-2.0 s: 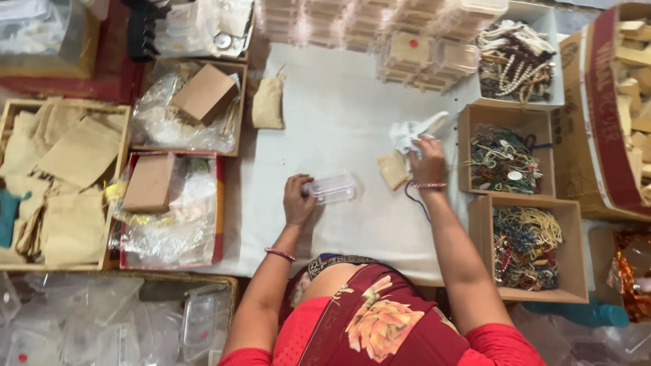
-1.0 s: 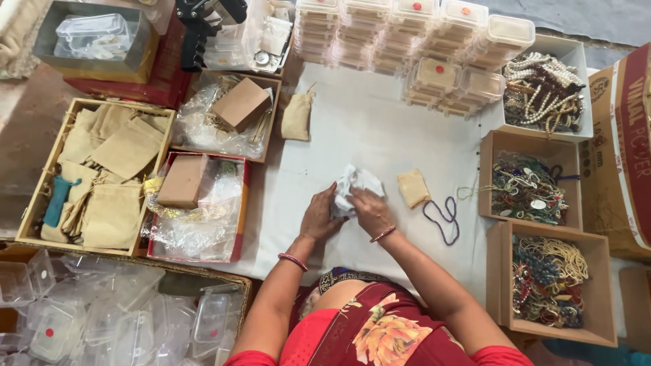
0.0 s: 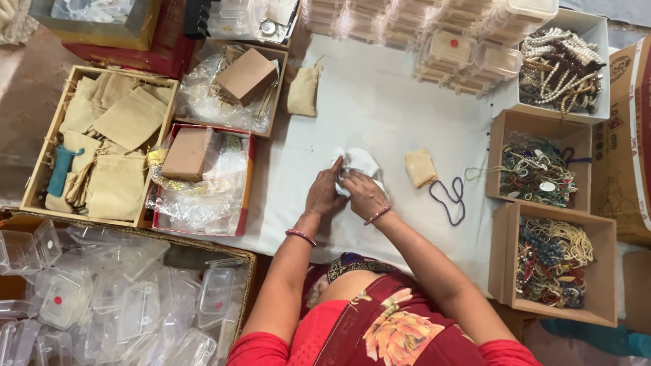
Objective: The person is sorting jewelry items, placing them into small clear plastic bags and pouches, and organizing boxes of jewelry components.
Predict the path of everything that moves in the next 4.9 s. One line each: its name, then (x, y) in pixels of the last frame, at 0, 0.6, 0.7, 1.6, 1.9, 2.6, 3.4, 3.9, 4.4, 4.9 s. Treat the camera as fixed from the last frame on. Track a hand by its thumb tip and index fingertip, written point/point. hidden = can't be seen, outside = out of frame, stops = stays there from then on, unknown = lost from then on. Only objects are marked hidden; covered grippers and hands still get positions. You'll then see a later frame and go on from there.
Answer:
white wiping cloth: (360, 168) (378, 181) (377, 179) (365, 183) (348, 183) (356, 172) (357, 173) (364, 184) (354, 174) (374, 178)
left hand: (345, 198)/(339, 157) (346, 199)/(332, 157) (345, 200)/(333, 158) (339, 196)/(336, 158) (332, 193)/(335, 159) (342, 198)/(335, 161) stops
right hand: (355, 191)/(345, 182) (371, 193)/(365, 191) (362, 188)/(360, 186) (353, 196)/(356, 192) (335, 200)/(338, 193) (352, 184)/(351, 174) (351, 193)/(343, 186) (373, 202)/(367, 200) (337, 194)/(337, 181) (360, 188)/(360, 172)

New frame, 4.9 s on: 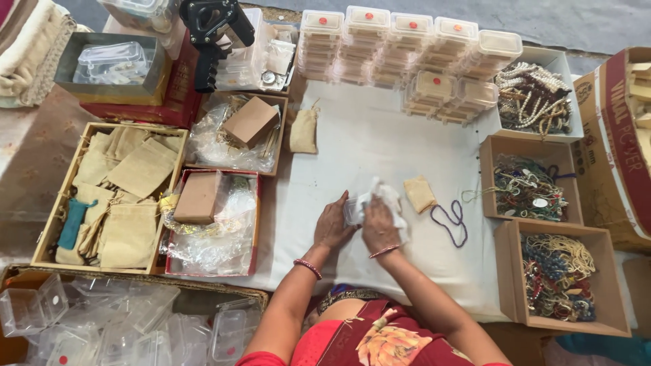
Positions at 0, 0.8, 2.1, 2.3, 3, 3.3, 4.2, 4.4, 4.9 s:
small clear plastic box: (362, 209) (367, 202) (359, 210) (358, 209) (356, 206) (356, 204) (359, 183) (362, 190) (358, 206)
white wiping cloth: (384, 203) (389, 189) (373, 194) (365, 199) (363, 197) (372, 179) (377, 165) (389, 172) (367, 199)
left hand: (356, 227)/(344, 190) (366, 216)/(353, 198) (344, 194)/(360, 219) (340, 194)/(353, 216) (334, 197)/(352, 212) (340, 195)/(356, 218) (347, 193)/(343, 192) (348, 199)/(343, 193) (352, 222)/(346, 190)
right hand: (371, 214)/(370, 199) (392, 203)/(391, 193) (372, 197)/(368, 182) (347, 227)/(350, 202) (349, 213)/(346, 197) (367, 189)/(366, 177) (373, 193)/(377, 173) (379, 198)/(379, 186) (357, 221)/(351, 210)

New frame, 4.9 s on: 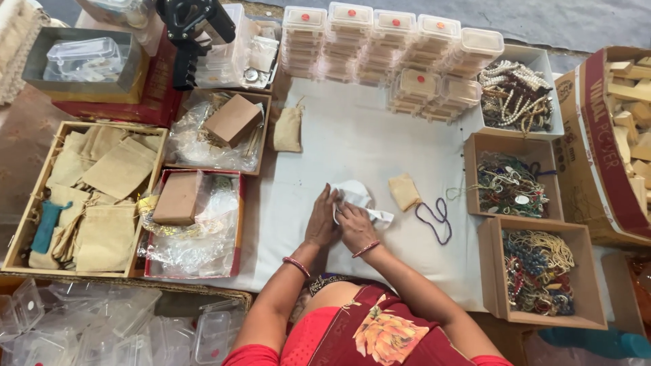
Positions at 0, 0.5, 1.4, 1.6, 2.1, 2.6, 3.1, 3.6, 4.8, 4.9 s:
small clear plastic box: (349, 206) (353, 212) (358, 214) (357, 209) (360, 212) stops
white wiping cloth: (358, 199) (357, 199) (379, 199) (366, 201) (384, 200) (389, 208) (380, 198) (363, 211) (397, 161) (397, 161)
left hand: (343, 222)/(336, 191) (347, 227)/(335, 188) (354, 228)/(337, 189) (351, 229)/(336, 189) (354, 227)/(339, 189) (353, 227)/(341, 191) (354, 229)/(340, 192) (350, 227)/(340, 192) (340, 203)/(334, 206) (342, 205)/(338, 203)
right hand: (348, 221)/(342, 210) (351, 218)/(344, 213) (373, 214)/(370, 211) (356, 217)/(350, 213) (371, 212)/(366, 201) (380, 223)/(374, 217) (374, 214)/(370, 207) (358, 236)/(349, 230) (414, 200)/(415, 190) (419, 200)/(425, 189)

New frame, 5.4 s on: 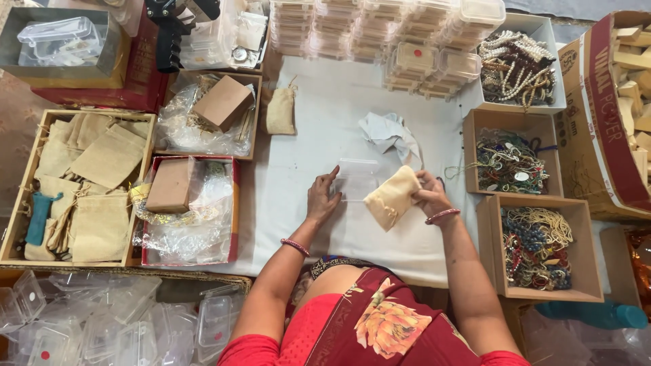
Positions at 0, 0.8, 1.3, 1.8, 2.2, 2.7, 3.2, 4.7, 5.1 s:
beige drawstring pouch: (393, 197) (354, 198) (354, 197) (354, 199) (357, 191) (356, 195) (358, 191) (358, 188) (367, 185)
left hand: (339, 195)/(338, 167) (337, 196)/(342, 174) (342, 195)/(343, 184) (343, 197)/(344, 188) (343, 196)/(344, 180) (351, 198)/(347, 186) (348, 200)/(346, 188) (353, 205)/(355, 193) (361, 192)/(352, 178)
right hand: (415, 193)/(415, 175) (364, 188)/(355, 176) (369, 190)/(364, 183) (361, 209)/(361, 191) (372, 195)/(370, 187) (362, 209)/(358, 198) (369, 206)/(367, 198) (365, 204)/(365, 188) (385, 188)/(386, 188)

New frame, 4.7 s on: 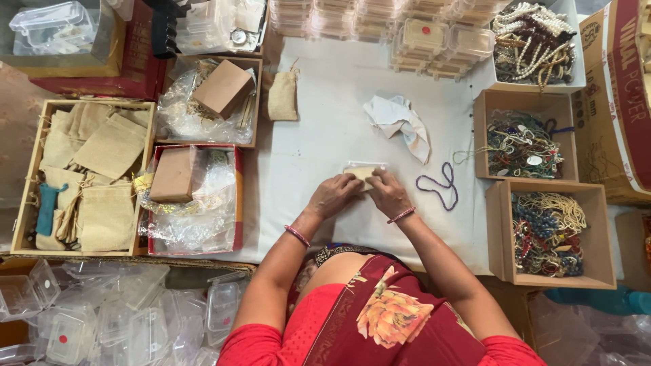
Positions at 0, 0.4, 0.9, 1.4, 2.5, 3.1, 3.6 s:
beige drawstring pouch: (362, 177) (371, 173) (375, 189) stops
left hand: (357, 194)/(358, 182) (365, 181)/(356, 167) (374, 191)/(378, 179) (365, 177)/(368, 173) (365, 185)/(368, 180) (358, 178)/(345, 169) (357, 175)/(352, 170)
right hand: (369, 193)/(369, 177) (389, 177)/(391, 177) (377, 196)/(380, 165) (377, 182)/(374, 176) (372, 185)/(375, 180) (377, 179)/(376, 164) (381, 170)/(380, 165)

